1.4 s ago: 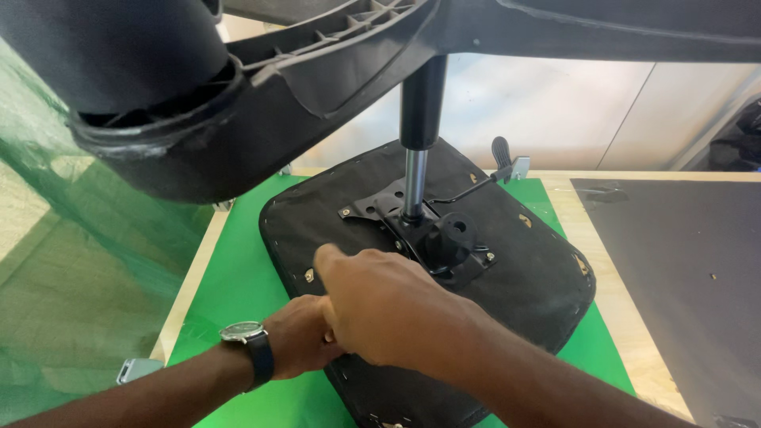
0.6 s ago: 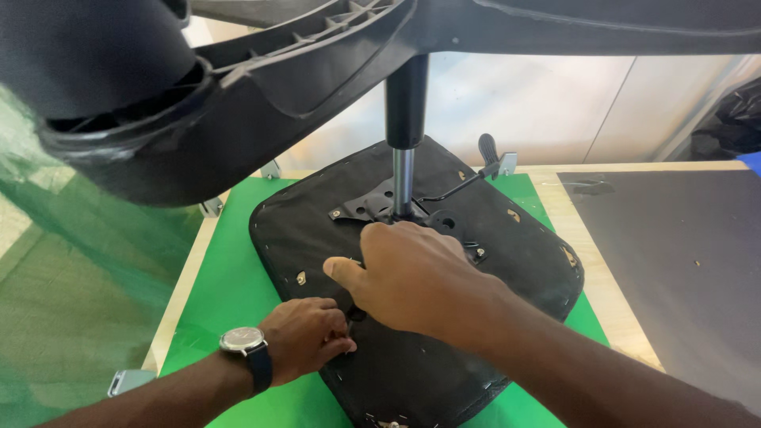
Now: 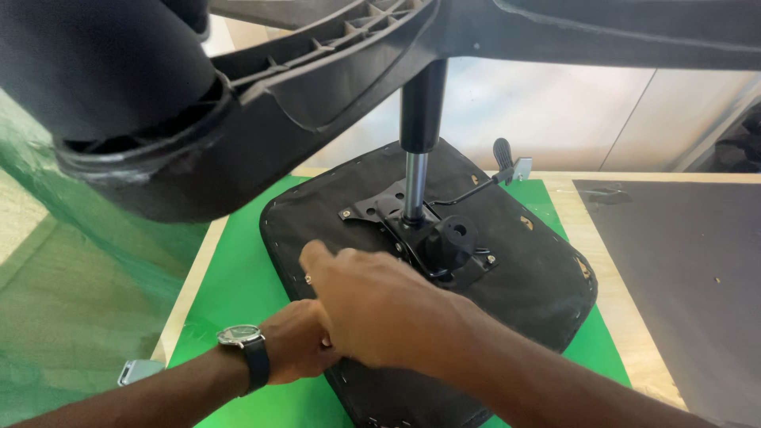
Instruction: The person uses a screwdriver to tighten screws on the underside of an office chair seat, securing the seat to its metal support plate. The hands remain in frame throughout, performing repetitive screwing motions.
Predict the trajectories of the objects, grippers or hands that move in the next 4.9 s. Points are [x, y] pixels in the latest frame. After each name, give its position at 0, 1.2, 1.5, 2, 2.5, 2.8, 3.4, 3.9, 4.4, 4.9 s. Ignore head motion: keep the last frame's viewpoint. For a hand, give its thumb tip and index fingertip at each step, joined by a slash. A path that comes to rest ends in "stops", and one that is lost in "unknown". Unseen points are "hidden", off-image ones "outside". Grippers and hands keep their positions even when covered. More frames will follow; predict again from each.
black-handled screwdriver: hidden [351, 315] [345, 321] [336, 279] [346, 295] [351, 305] [363, 325] [356, 315] [353, 321] [351, 328]
left hand: [345, 351]/[346, 349] [341, 352]/[338, 348] [345, 351]/[338, 348] [347, 346]/[350, 338] [346, 349]/[347, 340] [352, 343]/[347, 336] [359, 350]/[337, 343] [343, 350]/[343, 347] [344, 341]/[355, 336] [355, 347]/[344, 347]
right hand: [329, 327]/[329, 280] [352, 308]/[358, 274] [364, 344]/[324, 288] [299, 290]/[370, 303] [344, 309]/[359, 284] [343, 349]/[328, 308] [346, 294]/[390, 294] [343, 286]/[376, 273] [363, 375]/[314, 339] [334, 302]/[346, 268]

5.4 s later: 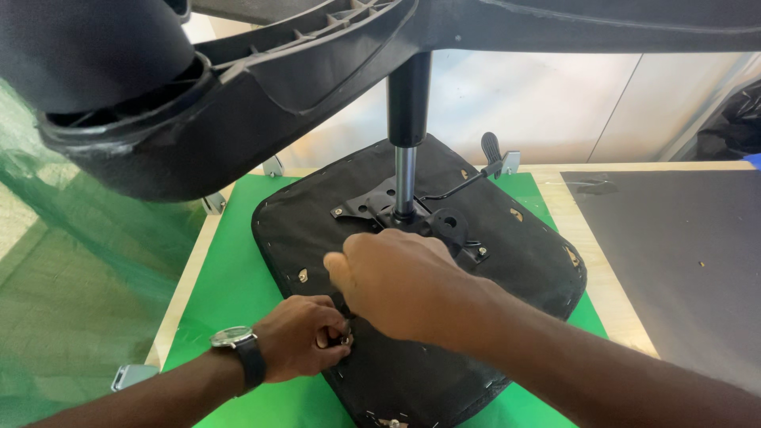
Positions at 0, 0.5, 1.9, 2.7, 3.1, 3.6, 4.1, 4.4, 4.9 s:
black-handled screwdriver: [348, 310] hidden [336, 319] [359, 303] [346, 301] [339, 297] [359, 307] [359, 305] [340, 298]
left hand: [344, 352]/[342, 337] [346, 342]/[352, 334] [345, 348]/[346, 348] [354, 343]/[332, 339] [345, 350]/[334, 342] [345, 347]/[340, 346] [350, 351]/[334, 351] [354, 350]/[335, 343] [344, 345]/[348, 343]
right hand: [337, 273]/[363, 288] [331, 322]/[302, 250] [366, 333]/[328, 307] [334, 259]/[394, 281] [333, 263]/[359, 255] [361, 307]/[326, 286] [327, 267]/[380, 290] [339, 262]/[380, 268] [323, 299]/[335, 279]

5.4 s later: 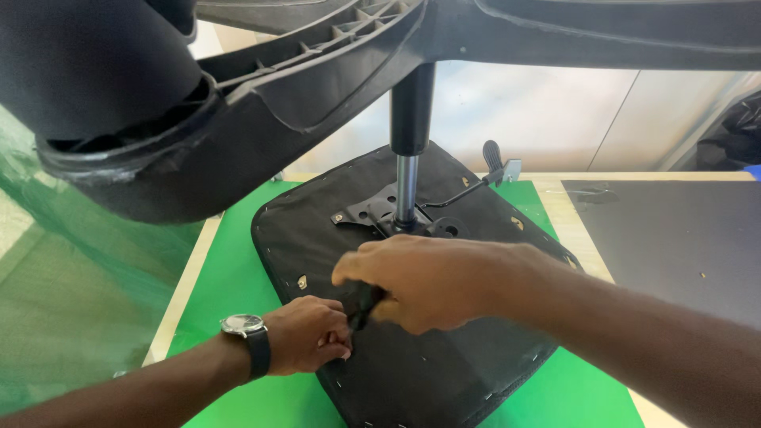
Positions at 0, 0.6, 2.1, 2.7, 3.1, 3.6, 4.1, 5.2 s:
black-handled screwdriver: [364, 308] [350, 317] [366, 316] [342, 312] [352, 324] [354, 323] hidden [368, 320]
right hand: [369, 322]/[329, 282] [324, 285]/[360, 292] [362, 294]/[410, 297] [341, 321]/[347, 303] [397, 336]/[345, 328] [325, 277]/[387, 297] [323, 310]/[344, 287] [354, 279]/[409, 291]

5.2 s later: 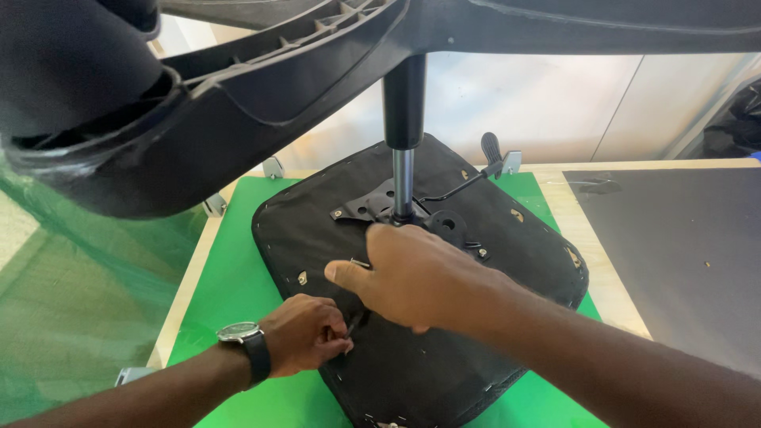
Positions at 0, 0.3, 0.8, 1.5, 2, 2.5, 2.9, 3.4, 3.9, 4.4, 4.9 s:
black-handled screwdriver: [361, 315] [352, 308] [352, 308] [342, 313] [341, 315] [340, 316] [339, 318] [356, 315] [355, 302] [340, 300] [364, 299]
left hand: [348, 346]/[338, 347] [348, 349]/[333, 346] [343, 346]/[340, 347] [343, 355]/[339, 356] [350, 348]/[355, 339] [351, 350]/[332, 345] [342, 349]/[344, 345] [349, 349]/[335, 340] [348, 352]/[334, 341] [346, 351]/[347, 352] [352, 348]/[337, 346]
right hand: [347, 274]/[403, 286] [341, 275]/[378, 270] [349, 288]/[373, 272] [344, 316]/[352, 284] [345, 346]/[333, 323] [338, 287]/[326, 268] [350, 330]/[338, 292] [324, 294]/[364, 296] [344, 265]/[379, 263] [332, 316]/[301, 281] [343, 248]/[403, 293]

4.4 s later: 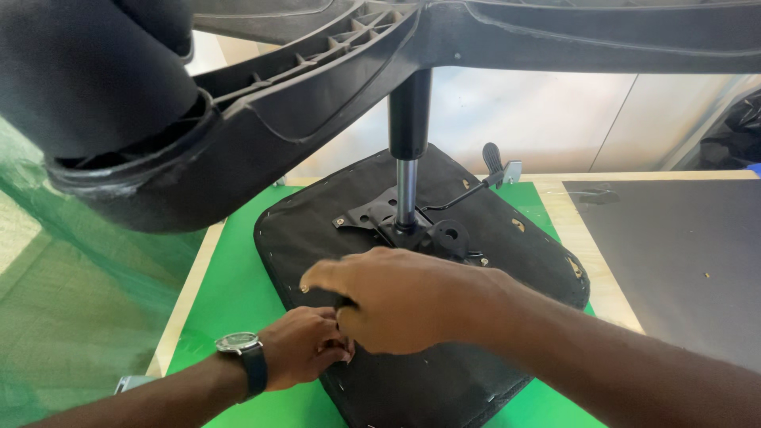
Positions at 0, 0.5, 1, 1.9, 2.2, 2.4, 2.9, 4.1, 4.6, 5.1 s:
black-handled screwdriver: [345, 304] [369, 303] [351, 306] [359, 301] [356, 301] [361, 313] [358, 308] [357, 312] [360, 315] [349, 317]
left hand: [348, 356]/[349, 357] [354, 353]/[339, 350] [349, 352]/[347, 354] [348, 355]/[344, 347] [351, 350]/[343, 352] [355, 348]/[343, 343] [349, 351]/[347, 338] [348, 344]/[345, 346] [361, 343]/[339, 335] [348, 351]/[350, 345]
right hand: [338, 320]/[307, 285] [349, 252]/[407, 298] [350, 308]/[321, 276] [368, 286]/[370, 269] [371, 301]/[377, 257] [327, 270]/[400, 302] [364, 294]/[358, 267] [365, 322]/[343, 278] [339, 263]/[393, 284] [387, 336]/[316, 298]

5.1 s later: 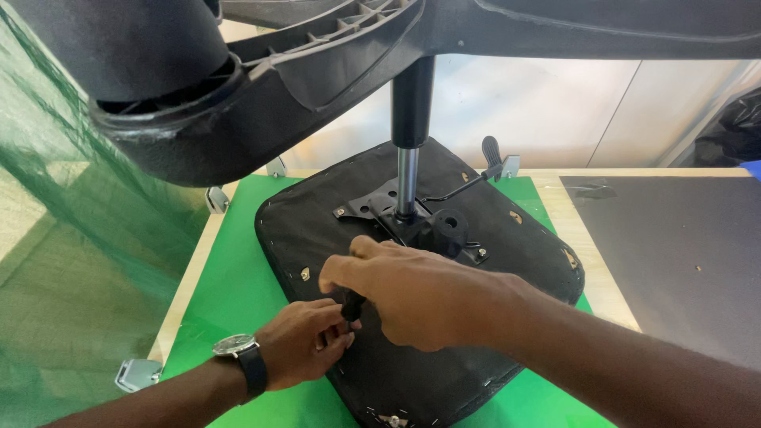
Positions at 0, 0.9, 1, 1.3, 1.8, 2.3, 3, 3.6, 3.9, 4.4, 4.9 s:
black-handled screwdriver: [353, 304] [370, 312] [367, 312] [360, 314] [364, 322] [351, 305] [351, 311] [352, 311] [352, 311] [353, 310] hidden
left hand: [350, 341]/[351, 336] [359, 337]/[343, 334] [357, 342]/[344, 333] [348, 342]/[347, 336] [354, 340]/[346, 334] [353, 350]/[340, 334] [354, 341]/[337, 341] [344, 344]/[345, 342] [346, 340]/[350, 335] [356, 341]/[334, 344] [339, 341]/[344, 337]
right hand: [391, 322]/[320, 286] [360, 277]/[407, 290] [374, 294]/[405, 305] [383, 324]/[367, 301] [331, 269]/[392, 283] [340, 279]/[363, 275] [317, 265]/[388, 296] [340, 325]/[324, 295] [313, 319]/[326, 302] [328, 257]/[384, 292] [318, 307]/[305, 262]

